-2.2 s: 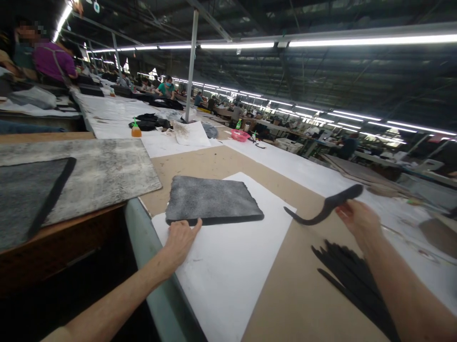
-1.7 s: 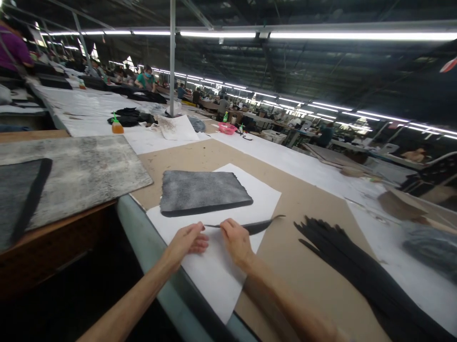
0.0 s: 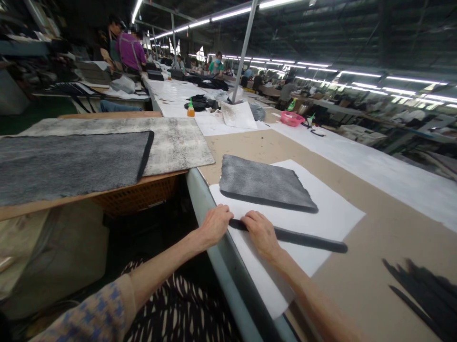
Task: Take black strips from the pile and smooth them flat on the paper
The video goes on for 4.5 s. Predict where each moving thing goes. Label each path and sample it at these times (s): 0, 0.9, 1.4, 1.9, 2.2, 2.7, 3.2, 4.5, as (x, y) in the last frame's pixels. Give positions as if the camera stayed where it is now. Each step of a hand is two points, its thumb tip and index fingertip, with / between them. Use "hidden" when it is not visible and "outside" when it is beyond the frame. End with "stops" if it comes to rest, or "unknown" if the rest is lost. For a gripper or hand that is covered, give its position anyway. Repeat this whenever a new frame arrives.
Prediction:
black strip: (283, 235) (284, 234) (283, 234) (282, 238) (267, 231) (267, 229) (256, 229) (220, 236)
left hand: (230, 219)/(231, 223) (229, 227)/(232, 227) (224, 228)/(228, 227) (212, 222)/(217, 226) (221, 218)/(219, 227) (218, 222)/(217, 227) (209, 226)/(208, 230) (220, 226)/(220, 233)
right hand: (244, 223)/(241, 223) (244, 228)/(241, 227) (244, 229)/(239, 225) (245, 232)/(237, 227) (230, 229)/(226, 226) (240, 229)/(235, 226) (248, 232)/(242, 230) (229, 233)/(228, 234)

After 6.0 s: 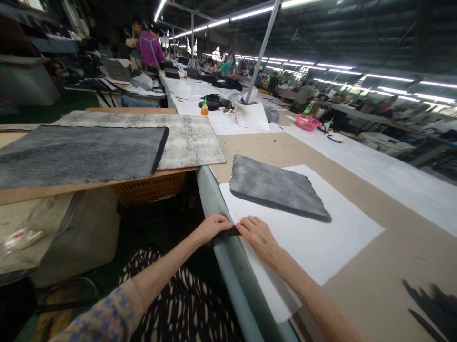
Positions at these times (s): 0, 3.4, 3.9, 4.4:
black strip: (214, 237) (318, 240) outside hidden
right hand: (241, 230)/(240, 232) (407, 271)/(415, 289) outside outside

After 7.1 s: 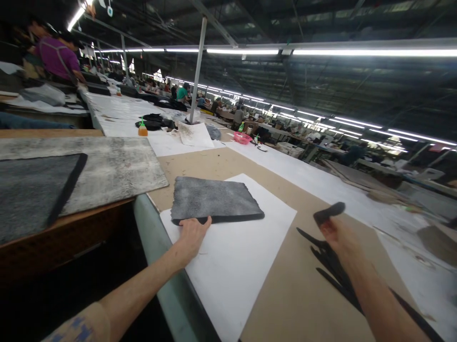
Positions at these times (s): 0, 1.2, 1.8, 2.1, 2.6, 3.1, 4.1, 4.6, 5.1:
black strip: (323, 216) (238, 249) (236, 249) (236, 249) (235, 249) (235, 250) (222, 250) (211, 253) (184, 261)
left hand: (195, 231)/(208, 219) (181, 253)/(193, 238) (185, 245)/(186, 252) (185, 251)/(185, 254) (180, 258)/(186, 259) (169, 265)/(180, 258) (170, 253)/(171, 261) (154, 263)/(153, 270) (141, 276)/(138, 286)
right hand: (329, 215)/(334, 219) (204, 246)/(197, 242) (199, 245)/(196, 248) (200, 249)/(196, 251) (200, 253)/(196, 253) (200, 255)/(195, 251) (193, 257)/(189, 258) (205, 255)/(198, 256) (183, 262)/(181, 262)

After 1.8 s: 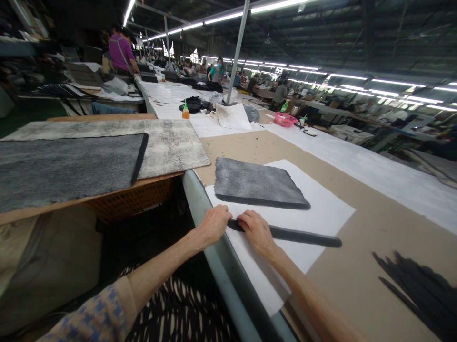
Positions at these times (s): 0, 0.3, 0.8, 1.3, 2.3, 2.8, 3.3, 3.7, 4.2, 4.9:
black strip: (280, 233) (280, 232) (280, 233) (279, 234) (265, 230) (252, 231) (226, 232) (215, 236) (223, 234) (201, 240)
left hand: (228, 218)/(229, 224) (228, 223)/(228, 226) (225, 228)/(229, 230) (216, 231)/(224, 228) (216, 222)/(216, 229) (202, 227)/(201, 232) (191, 234)/(189, 241) (198, 227)/(198, 231) (219, 231)/(217, 236) (198, 238)/(196, 243)
right hand: (241, 221)/(238, 223) (242, 225)/(238, 226) (242, 228)/(238, 227) (242, 230)/(237, 225) (236, 230)/(232, 230) (247, 231)/(241, 230) (228, 232)/(225, 231) (225, 232)/(224, 233) (242, 230)/(238, 230) (225, 232)/(225, 234)

